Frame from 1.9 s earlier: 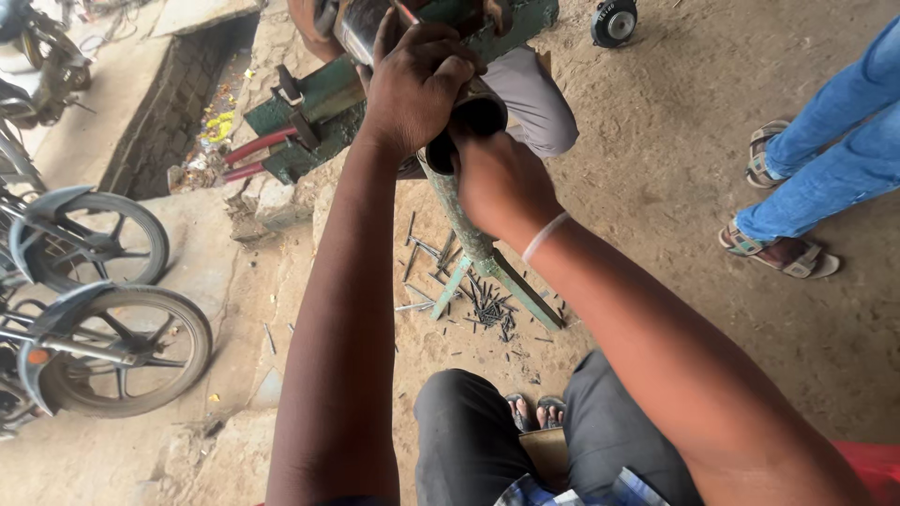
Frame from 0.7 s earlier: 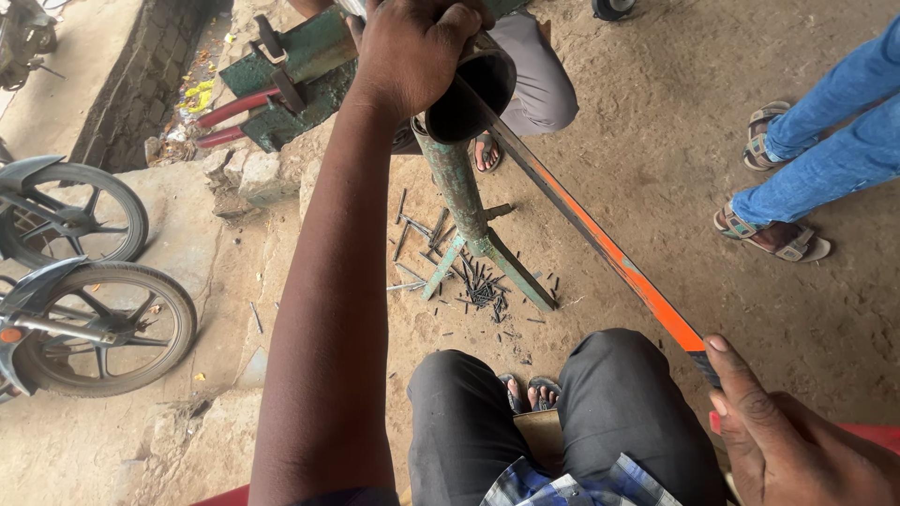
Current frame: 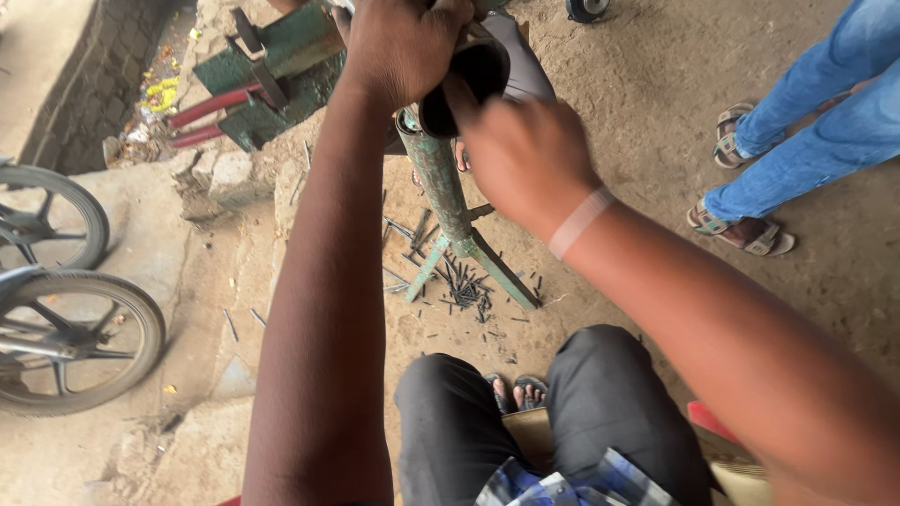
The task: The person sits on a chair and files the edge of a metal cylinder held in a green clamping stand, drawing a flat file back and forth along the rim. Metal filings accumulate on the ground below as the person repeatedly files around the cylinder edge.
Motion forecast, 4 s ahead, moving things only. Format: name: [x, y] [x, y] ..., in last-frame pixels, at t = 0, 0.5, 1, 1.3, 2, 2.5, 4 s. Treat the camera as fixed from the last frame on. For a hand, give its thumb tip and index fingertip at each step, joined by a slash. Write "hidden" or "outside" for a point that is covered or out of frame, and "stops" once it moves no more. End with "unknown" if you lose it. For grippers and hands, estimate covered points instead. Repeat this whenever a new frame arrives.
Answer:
long orange and black flat file blade: [552, 192] [521, 147] [531, 160] [491, 120] [468, 109] [463, 115] [516, 167]
left hand: outside/[463, 5] [461, 9]/[467, 11] [459, 11]/[471, 15] [464, 13]/[469, 9] [453, 14]/[465, 16] [452, 25]/[465, 28] [460, 14]/[471, 24]
right hand: [489, 138]/[459, 86] [627, 249]/[569, 172] [652, 281]/[589, 202] [581, 204]/[534, 134] [515, 181]/[498, 112] [595, 281]/[574, 212] [598, 297]/[590, 221]

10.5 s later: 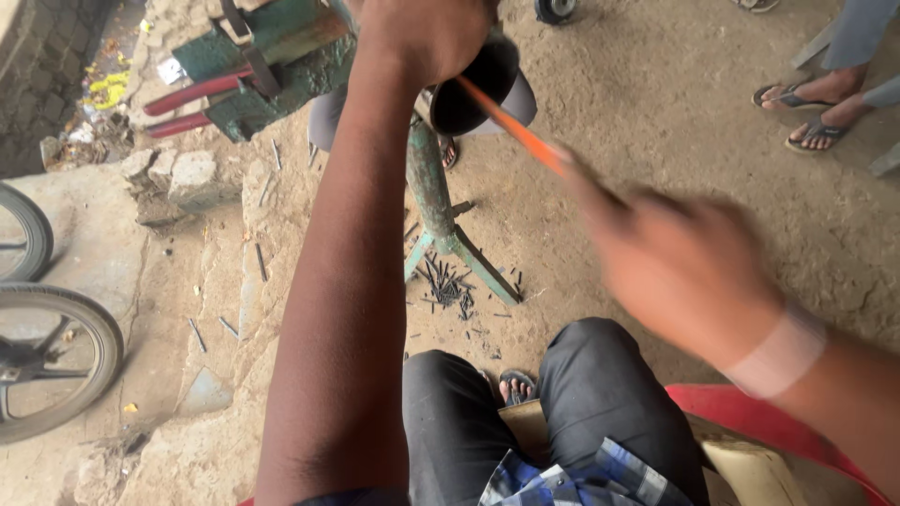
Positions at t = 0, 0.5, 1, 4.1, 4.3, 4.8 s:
long orange and black flat file blade: [509, 125] [546, 185] hidden [479, 116] [539, 171] [521, 155]
right hand: [615, 223]/[573, 160] [675, 325]/[617, 238] [504, 138]/[465, 78] [563, 201]/[516, 124] [679, 296]/[617, 223] [487, 128]/[469, 100]

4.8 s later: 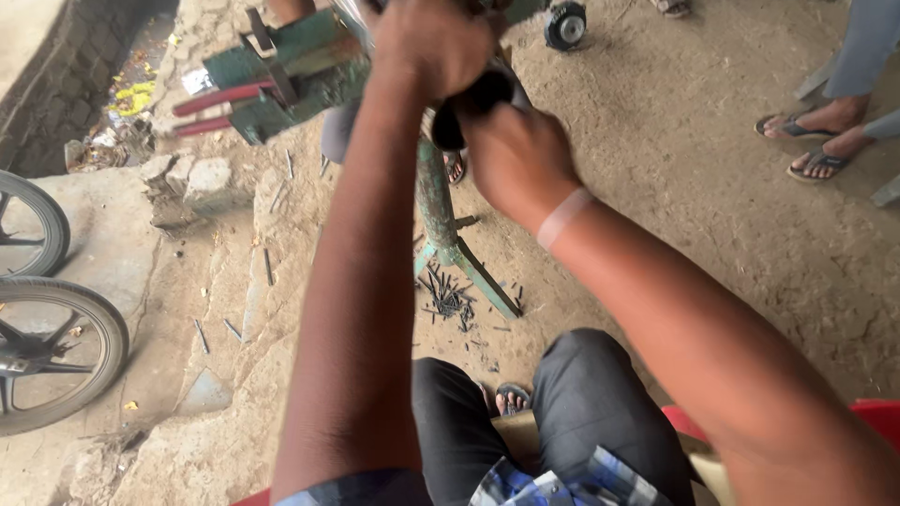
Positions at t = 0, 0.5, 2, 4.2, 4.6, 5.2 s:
long orange and black flat file blade: [519, 168] [502, 151] [564, 277] [490, 183] [480, 160] hidden
right hand: [490, 143]/[474, 117] [608, 255]/[559, 185] [668, 443]/[665, 389] [564, 299]/[540, 223] [554, 266]/[520, 177] [456, 148]/[443, 127]

